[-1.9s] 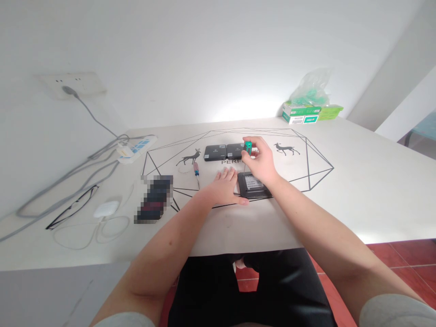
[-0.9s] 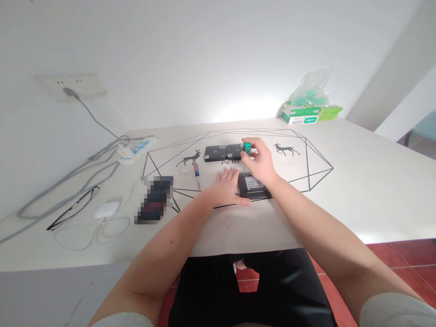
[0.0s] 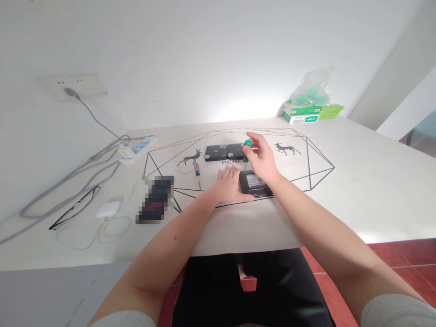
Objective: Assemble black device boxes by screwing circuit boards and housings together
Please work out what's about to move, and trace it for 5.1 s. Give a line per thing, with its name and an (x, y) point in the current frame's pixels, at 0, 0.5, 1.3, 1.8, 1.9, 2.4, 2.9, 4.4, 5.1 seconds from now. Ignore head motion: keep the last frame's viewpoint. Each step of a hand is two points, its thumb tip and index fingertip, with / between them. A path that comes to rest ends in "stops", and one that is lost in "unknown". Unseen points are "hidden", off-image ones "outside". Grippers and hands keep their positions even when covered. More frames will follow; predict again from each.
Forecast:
green and black screwdriver: (247, 153) (246, 154) (246, 153) (246, 153) (246, 152) (247, 151) (247, 152) (252, 148) (256, 146)
left hand: (255, 201)/(241, 171) (254, 200)/(241, 171) (254, 201)/(241, 171) (253, 201)/(241, 171) (253, 201)/(242, 171) (253, 201)/(242, 171) (253, 201)/(242, 171) (241, 172)/(241, 170) (226, 168)/(226, 159)
right hand: (244, 147)/(244, 138) (241, 150)/(243, 136) (244, 153)/(242, 139) (244, 153)/(242, 140) (244, 153)/(242, 140) (245, 152)/(244, 139) (245, 152)/(244, 139) (253, 142)/(258, 131) (257, 142)/(262, 130)

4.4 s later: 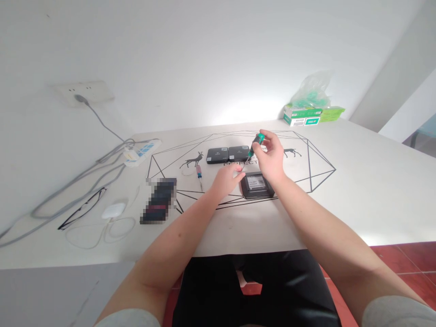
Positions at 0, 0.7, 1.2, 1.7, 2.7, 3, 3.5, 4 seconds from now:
green and black screwdriver: (253, 150) (257, 148) (252, 156) (247, 159) (245, 165) (246, 163) (244, 166) (247, 165)
left hand: (243, 173)/(242, 172) (228, 170)/(228, 160) (252, 200)/(246, 172) (250, 197)/(245, 167) (249, 194)/(243, 167) stops
right hand: (255, 144)/(259, 133) (258, 144)/(263, 132) (250, 151)/(251, 140) (245, 158)/(243, 146) (237, 157)/(238, 152) (247, 152)/(241, 149) (241, 156)/(237, 152) (240, 157)/(242, 154)

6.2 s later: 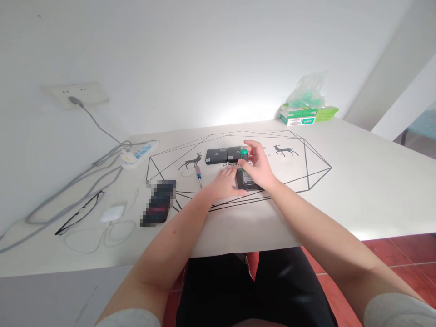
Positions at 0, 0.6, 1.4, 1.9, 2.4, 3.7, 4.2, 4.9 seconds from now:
right hand: (239, 160)/(243, 145) (241, 159)/(243, 145) (243, 159)/(238, 148) (242, 161)/(238, 145) (239, 162)/(237, 148) (242, 160)/(242, 149) (237, 164)/(236, 149) (241, 164)/(237, 151)

